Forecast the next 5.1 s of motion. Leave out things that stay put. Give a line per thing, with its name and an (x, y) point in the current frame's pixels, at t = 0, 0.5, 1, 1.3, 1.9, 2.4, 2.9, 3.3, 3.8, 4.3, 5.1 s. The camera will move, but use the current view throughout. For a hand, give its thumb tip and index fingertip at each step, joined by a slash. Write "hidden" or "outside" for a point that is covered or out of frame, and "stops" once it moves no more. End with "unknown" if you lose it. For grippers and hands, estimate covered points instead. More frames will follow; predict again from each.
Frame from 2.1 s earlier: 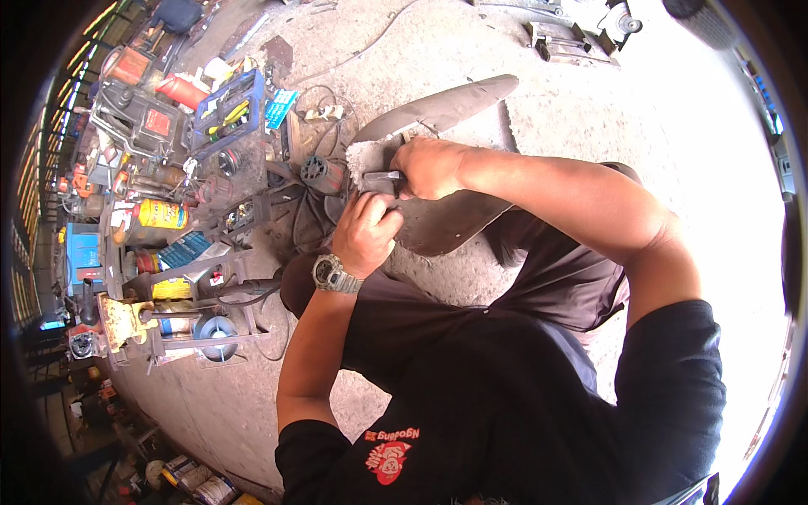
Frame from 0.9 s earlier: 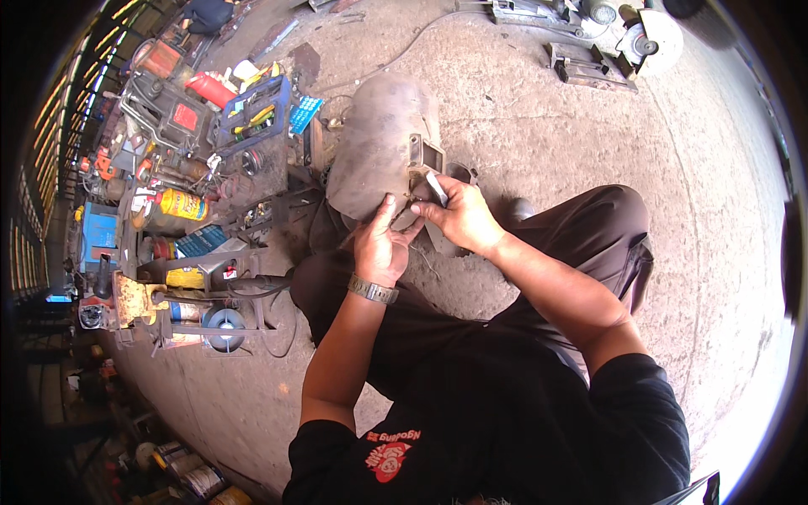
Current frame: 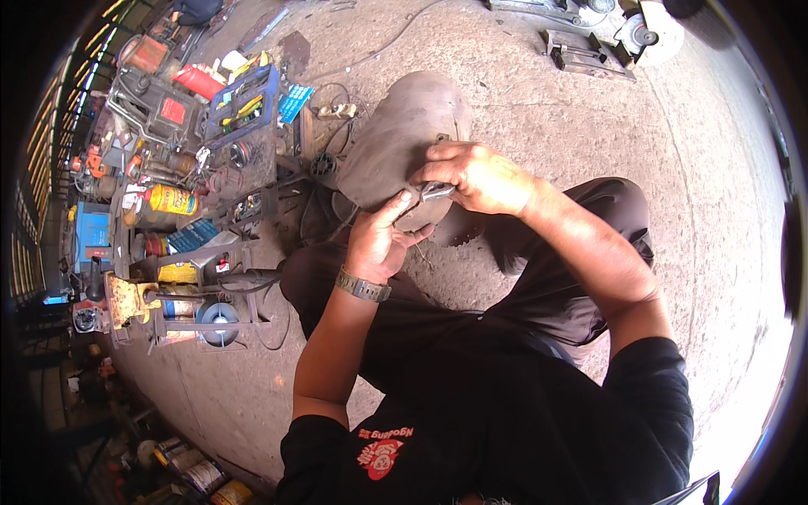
gray welding mask: (404, 149) (407, 157) (408, 213) (421, 209) (411, 192) (407, 180) (406, 176) (414, 175) (410, 170) (358, 155) (362, 172)
pliers with dark handles: (437, 192) (433, 184) (426, 170) (430, 167) (432, 170) (437, 169) (437, 158) (451, 163) (449, 171) (491, 215) (438, 162)
left hand: (403, 195)/(409, 185) (403, 193)/(418, 185) (405, 201)/(407, 185) (406, 186)/(412, 179) (407, 193)/(402, 180) (404, 195)/(396, 177) (407, 196)/(398, 178) (408, 200)/(402, 181) (411, 207)/(404, 186) (390, 187)/(386, 176) (397, 183)/(396, 195)
right hand: (443, 188)/(424, 179) (435, 190)/(432, 181) (420, 191)/(418, 180) (425, 188)/(421, 177) (423, 190)/(425, 177) (427, 189)/(422, 175) (427, 184)/(426, 178) (441, 189)/(434, 182) (442, 194)/(437, 189) (477, 186)/(469, 185) (418, 178)/(419, 159)

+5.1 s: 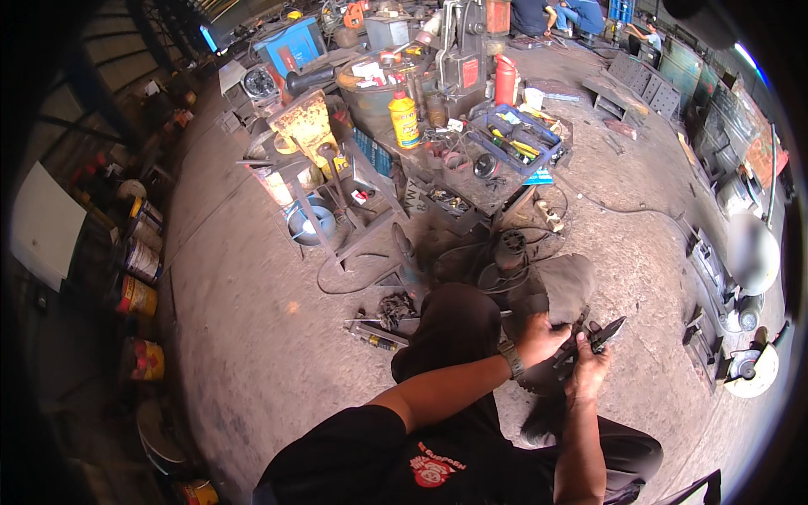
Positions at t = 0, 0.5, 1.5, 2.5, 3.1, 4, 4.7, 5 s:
gray welding mask: (559, 293) (566, 301) (566, 303) (563, 304) (576, 306) (591, 316) (585, 342) (585, 346)
pliers with dark handles: (598, 340) (596, 330) (601, 334) (598, 347) (598, 366) (591, 365) (594, 376) (598, 379)
left hand: (569, 325)/(558, 328) (572, 324)/(570, 323) (572, 345)/(564, 336) (571, 342)/(563, 333) (567, 350)/(570, 341) (570, 341)/(578, 330) (572, 352)/(579, 346) (573, 357)/(580, 351)
right hand: (581, 335)/(591, 325) (581, 331)/(592, 320) (580, 344)/(587, 333) (589, 353)/(591, 336) (611, 389)/(596, 361) (584, 382)/(583, 367) (587, 394)/(588, 385) (596, 397)/(596, 382)

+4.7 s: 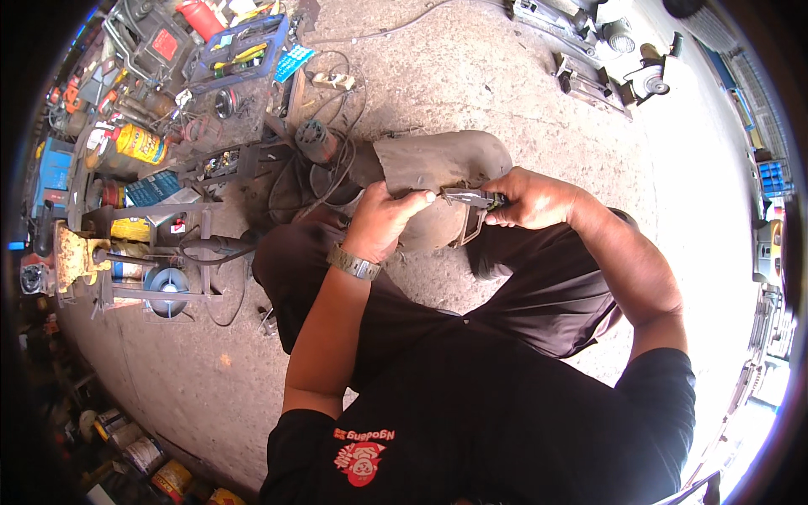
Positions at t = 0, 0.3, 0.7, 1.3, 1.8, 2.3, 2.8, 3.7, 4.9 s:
gray welding mask: (436, 174) (440, 178) (440, 180) (439, 182) (420, 161) (388, 145) (385, 143) (385, 140) (384, 155)
pliers with dark handles: (480, 198) (487, 197) (488, 200) (483, 190) (472, 213) (449, 209) (443, 205) (448, 197) (439, 185)
left hand: (429, 198)/(433, 182) (435, 200)/(439, 186) (436, 202)/(442, 194) (434, 194)/(440, 186) (423, 183)/(421, 171) (426, 187)/(427, 178) (430, 187)/(433, 182) (433, 188)/(431, 183) (416, 175)/(416, 171)
right hand: (488, 223)/(483, 210) (501, 217)/(488, 201) (502, 217)/(494, 202) (513, 182)/(507, 176) (474, 238)/(477, 220) (445, 227)/(453, 208) (443, 229)/(442, 208) (452, 225)/(460, 193) (442, 219)/(457, 176)

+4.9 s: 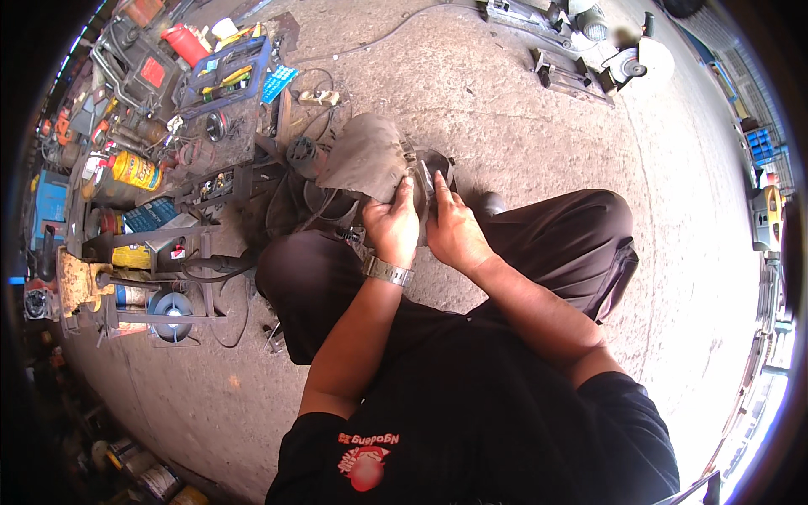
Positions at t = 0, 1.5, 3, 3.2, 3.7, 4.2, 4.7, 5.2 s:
gray welding mask: (372, 162) (406, 169) (426, 179) (420, 172) (404, 158) (393, 158) (398, 155) (421, 154)
pliers with dark handles: (428, 187) (439, 149) (451, 150) (485, 162) (464, 167) (460, 174) (474, 206) (438, 202)
left hand: (405, 178)/(404, 175) (406, 182)/(406, 171) (429, 186)/(419, 167) (423, 183)/(414, 165) (428, 184)/(417, 166) (427, 188)/(417, 170) (427, 195)/(422, 177) (395, 166)/(360, 149)
right hand: (434, 219)/(444, 176) (427, 174)/(426, 151) (446, 172)/(444, 157) (473, 165)/(470, 160) (507, 173)/(478, 150) (498, 181)/(483, 167) (470, 221)/(472, 221) (434, 220)/(435, 213)

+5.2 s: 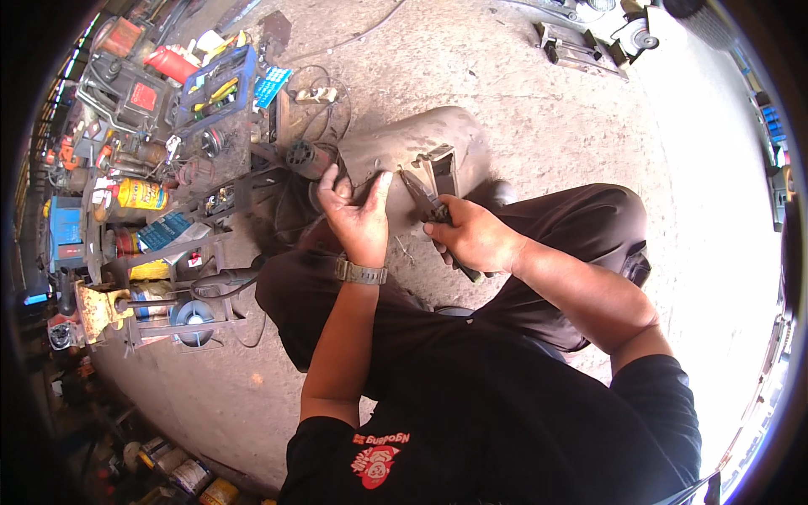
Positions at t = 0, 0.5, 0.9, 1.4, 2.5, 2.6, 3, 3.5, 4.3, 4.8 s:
gray welding mask: (410, 158) (410, 159) (417, 164) (417, 151) (412, 152) (410, 153) (397, 157) (367, 155) (339, 150) (338, 151)
pliers with dark handles: (432, 208) (434, 199) (439, 200) (447, 200) (470, 132) (467, 133) (492, 181) (446, 232) (419, 208) (414, 201)
left hand: (383, 175)/(346, 159) (389, 172)/(391, 165) (387, 173)/(392, 163) (386, 180)/(386, 160) (389, 187)/(386, 158) (390, 190)/(384, 161) (390, 189)/(383, 169) (389, 187)/(387, 179) (386, 178)/(386, 174) (387, 176)/(387, 172)
right hand: (427, 230)/(431, 219) (441, 224)/(451, 207) (457, 220)/(458, 202) (465, 224)/(462, 194) (447, 167)/(472, 132) (446, 167)/(471, 134) (488, 197)/(492, 167) (440, 243)/(435, 224) (421, 237)/(424, 188) (418, 235)/(426, 178)

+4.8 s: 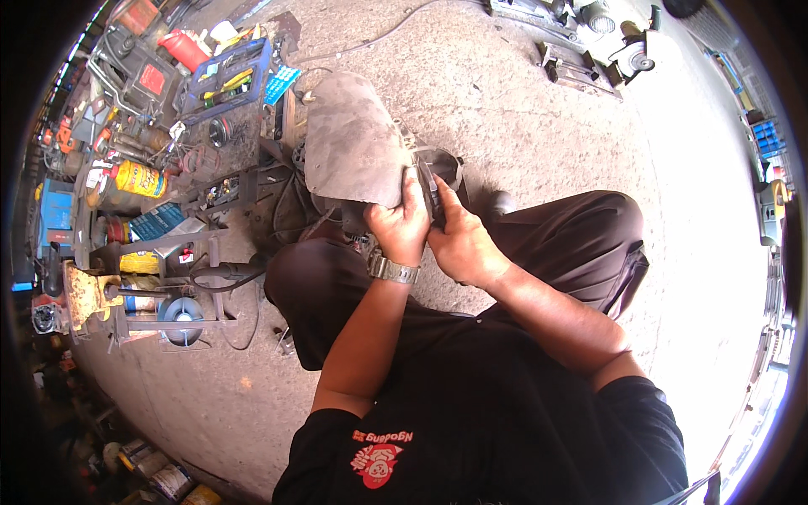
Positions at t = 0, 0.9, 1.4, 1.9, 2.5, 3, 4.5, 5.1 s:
gray welding mask: (360, 145) (409, 170) (427, 179) (422, 185) (421, 188) (420, 190) (415, 169) (402, 175)
pliers with dark handles: (432, 198) (481, 203) (501, 205) (472, 172) (466, 177) (465, 179) (474, 190) (452, 193)
left hand: (408, 173)/(406, 169) (394, 171)/(392, 160) (408, 178)/(410, 167) (415, 180)/(418, 177) (420, 183)/(420, 173) (421, 184)/(422, 179) (407, 174)/(407, 168) (389, 173)/(390, 172)
right hand: (436, 231)/(444, 178) (483, 224)/(471, 191) (517, 217)/(505, 193) (520, 165)/(471, 148) (512, 164)/(467, 151) (511, 169)/(466, 156) (507, 205)/(490, 164) (480, 217)/(475, 180)

